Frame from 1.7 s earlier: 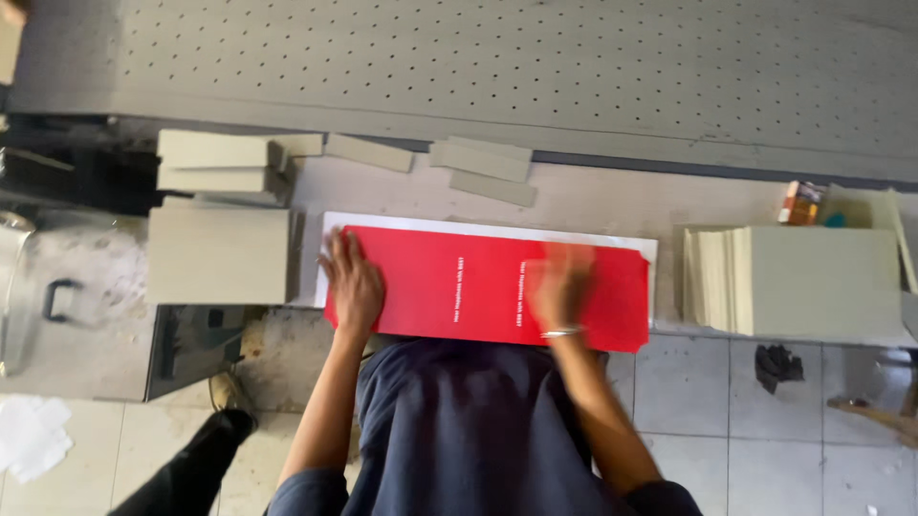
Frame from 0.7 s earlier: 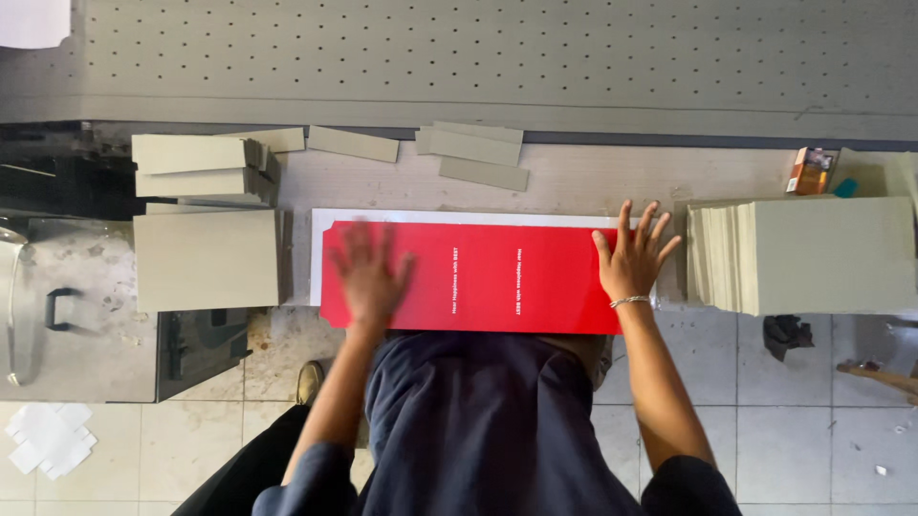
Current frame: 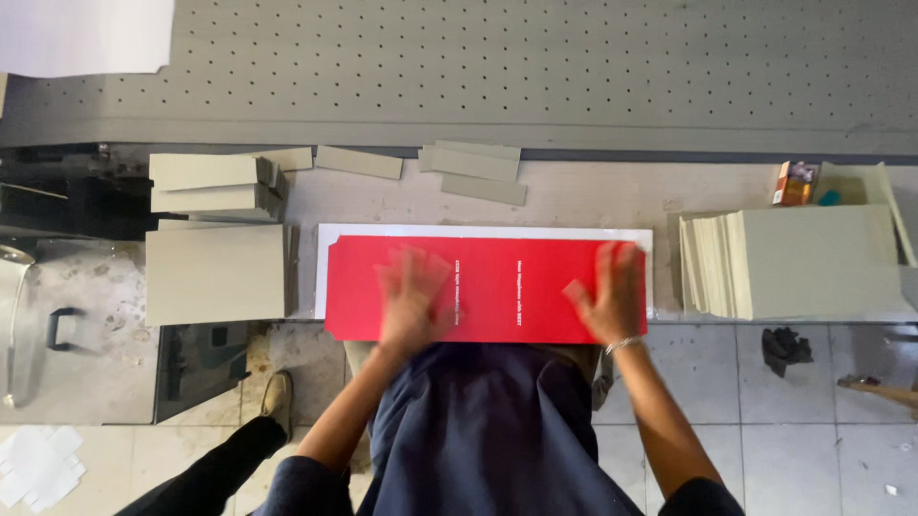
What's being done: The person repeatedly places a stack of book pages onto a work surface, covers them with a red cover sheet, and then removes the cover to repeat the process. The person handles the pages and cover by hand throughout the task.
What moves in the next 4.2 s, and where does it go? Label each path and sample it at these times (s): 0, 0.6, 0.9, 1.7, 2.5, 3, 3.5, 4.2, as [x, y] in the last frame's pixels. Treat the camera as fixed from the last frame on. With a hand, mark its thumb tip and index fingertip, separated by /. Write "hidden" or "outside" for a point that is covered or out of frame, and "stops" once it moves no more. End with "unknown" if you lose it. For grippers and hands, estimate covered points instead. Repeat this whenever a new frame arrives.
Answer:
red cover sheet: [488, 290] [492, 276] [499, 213] [797, 39] stops
large grey board: [821, 261] [821, 261] [821, 261] [821, 261] [828, 265] [815, 264] [633, 296] [576, 282]
left hand: [447, 313]/[445, 271] [419, 290]/[435, 287] [326, 222]/[317, 200] [414, 234]/[403, 210] unknown
right hand: [562, 293]/[592, 254] [573, 287]/[570, 273] [673, 224]/[690, 214] [574, 212]/[578, 207] [741, 309]/[823, 273] [825, 340]/[814, 280] [639, 341]/[606, 322] [560, 319]/[537, 305]

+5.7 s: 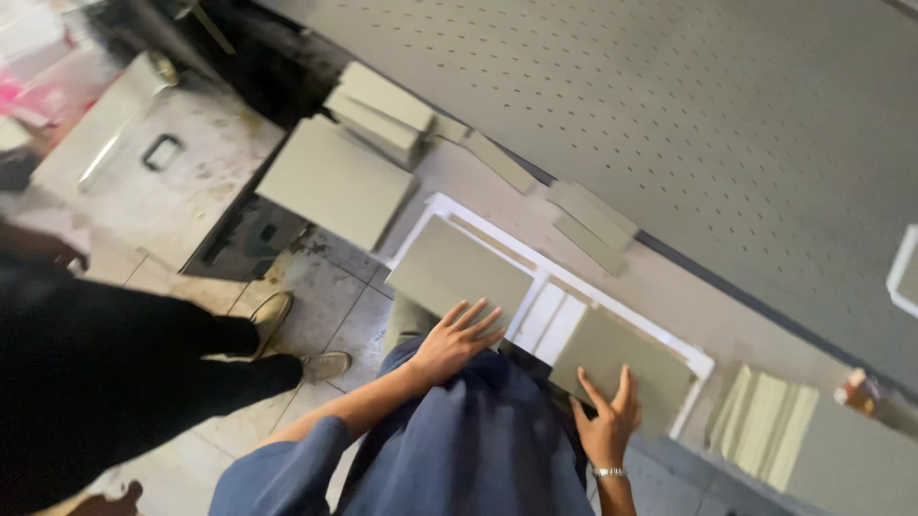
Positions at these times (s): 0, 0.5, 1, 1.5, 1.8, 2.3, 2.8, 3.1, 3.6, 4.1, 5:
large grey board: [456, 282] [480, 276] [487, 281] stops
narrow grey spine strip: [590, 244] [590, 244] [590, 244] [588, 250] [610, 275] [564, 340] [560, 333] stops
narrow grey spine strip: [590, 218] [590, 218] [590, 218] [592, 221] [556, 236] [541, 324] stops
left hand: [483, 345]/[504, 331] [487, 339]/[516, 329] [547, 257]/[559, 243] [570, 210]/[581, 203] [525, 265]/[560, 222] [537, 361]/[540, 324] [531, 340]/[544, 318] [534, 342]/[541, 321] [531, 342]/[554, 300] [537, 314]/[564, 296] [482, 280]/[481, 254]
right hand: [573, 399]/[581, 374] [566, 395]/[583, 372] [601, 291]/[614, 285] [597, 281]/[607, 262] [610, 312]/[631, 295] [543, 371]/[565, 350] [540, 357]/[563, 339] [542, 358]/[559, 338] [555, 334]/[583, 304] [566, 323]/[593, 304] [615, 351]/[695, 347]

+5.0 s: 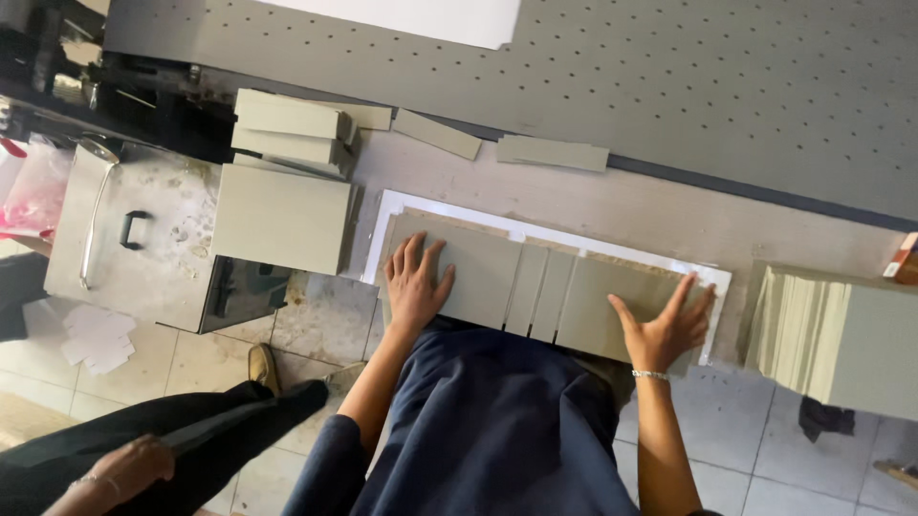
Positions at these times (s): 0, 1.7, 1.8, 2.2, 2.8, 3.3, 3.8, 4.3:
red cover sheet: [402, 14] [680, 151] [677, 204] [564, 323] [593, 332] [595, 334] [593, 334] [584, 331]
left hand: [453, 269]/[442, 244] [443, 138]/[438, 127] [417, 147]/[412, 134] [334, 233]/[341, 230] [377, 244]/[388, 230] stops

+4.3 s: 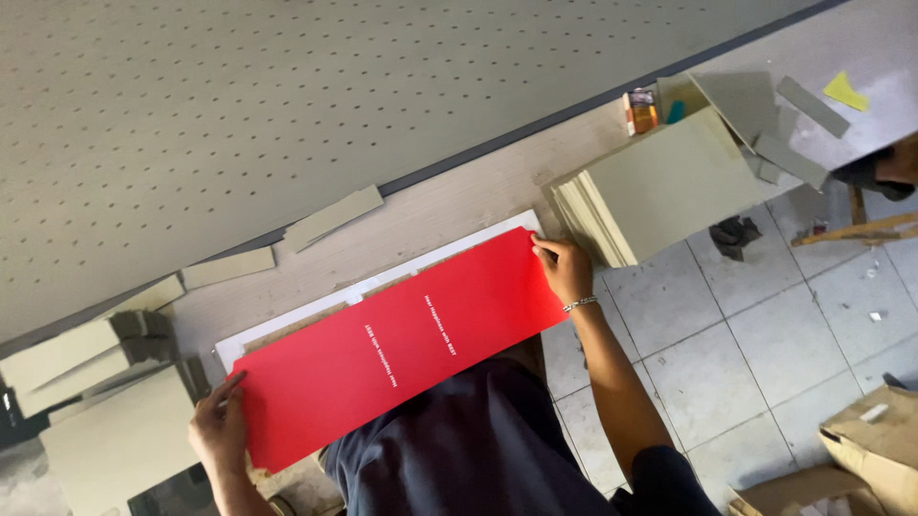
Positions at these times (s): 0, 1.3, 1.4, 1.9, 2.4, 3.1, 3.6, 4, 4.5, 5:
red cover sheet: [409, 343] [436, 314] [437, 314] [439, 312] [431, 320] [428, 319] [424, 320] [421, 316] [418, 310] [417, 308]
left hand: [235, 391]/[237, 374] [239, 375]/[241, 353] [240, 376]/[242, 353] [342, 325]/[336, 310] [286, 346]/[244, 330] [435, 313]/[416, 286] [314, 340]/[279, 318] [306, 343]/[278, 320] [400, 376]/[423, 361] [406, 379]/[421, 365]
right hand: [535, 248]/[532, 236] [536, 246]/[536, 238] [537, 246]/[536, 238] [542, 247]/[545, 233] [526, 252]/[529, 231] [475, 247]/[492, 206] [408, 297]/[410, 260] [453, 264]/[464, 219] [444, 350]/[407, 339] [450, 346]/[408, 339]

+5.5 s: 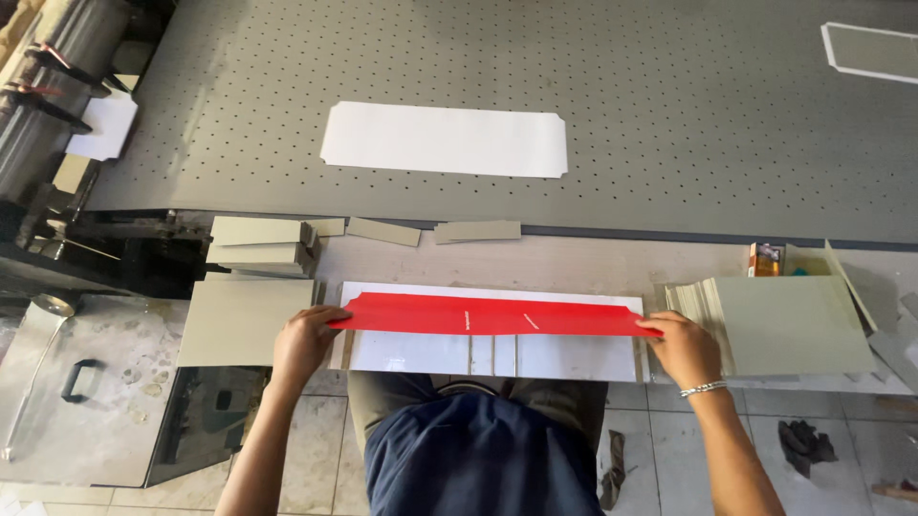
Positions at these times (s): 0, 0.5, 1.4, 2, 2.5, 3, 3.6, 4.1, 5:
red cover sheet: [493, 315] [490, 306] [484, 141] [661, 152] stops
large grey board: hidden hidden [560, 140] [743, 138] [743, 138] [743, 138] [743, 138] [743, 138] hidden
large grey board: hidden hidden [407, 126] [619, 152] stops
narrow grey spine strip: hidden hidden [495, 135] [693, 140] [693, 140] [693, 140] [693, 140] [693, 140] hidden
narrow grey spine strip: hidden hidden [473, 133] [676, 140] [676, 140] [676, 140] [676, 140] [676, 140] hidden
large grey board: [793, 325] [793, 325] [793, 325] [793, 325] [785, 323] [788, 331] [577, 363] [577, 350] [582, 345]
large grey board: [247, 322] [247, 322] [247, 322] [247, 322] [247, 322] [247, 322] [247, 322] [247, 322] [271, 319]
left hand: [341, 332]/[348, 319] [341, 309]/[343, 301] [354, 148]/[317, 131] [428, 286]/[417, 261] unknown
right hand: [645, 340]/[638, 330] [650, 326]/[654, 319] [617, 144]/[654, 121] [575, 236]/[596, 215] [757, 368]/[827, 325] [801, 376]/[783, 345] [580, 394]/[556, 382] [573, 384]/[549, 371] [575, 390]/[555, 371]

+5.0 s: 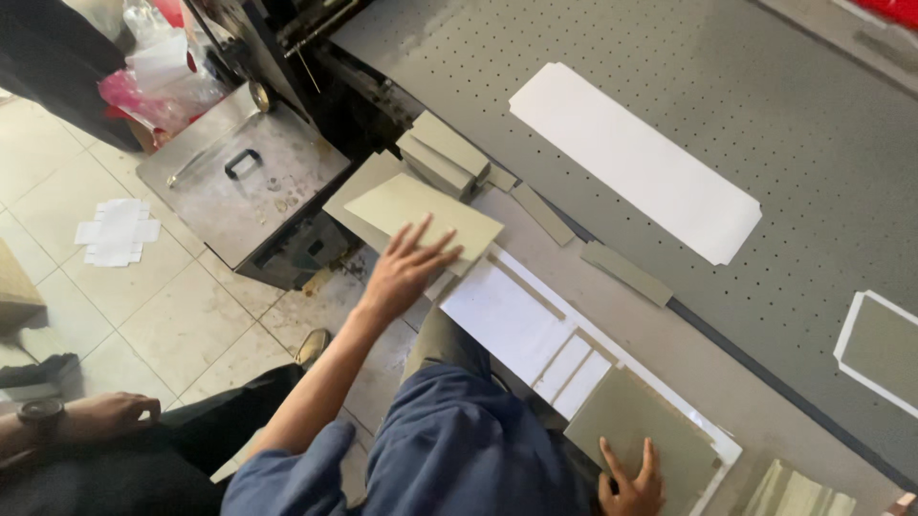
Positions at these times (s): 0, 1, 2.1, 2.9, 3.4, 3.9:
large grey board: [423, 222] [510, 318] stops
narrow grey spine strip: [627, 272] [627, 272] [619, 270] [637, 289] [687, 356] [582, 387]
narrow grey spine strip: hidden hidden hidden [619, 273] [624, 291] [570, 371]
left hand: [427, 266]/[463, 248] [520, 381]/[543, 363] [527, 375]/[548, 330] [584, 331]/[606, 290] [586, 305]/[599, 285] [553, 388]/[566, 365]
right hand: [611, 471]/[608, 442] [603, 442]/[610, 436] [628, 295]/[645, 275] [636, 312]/[655, 297] [662, 370]/[695, 365] [557, 406]/[583, 392]

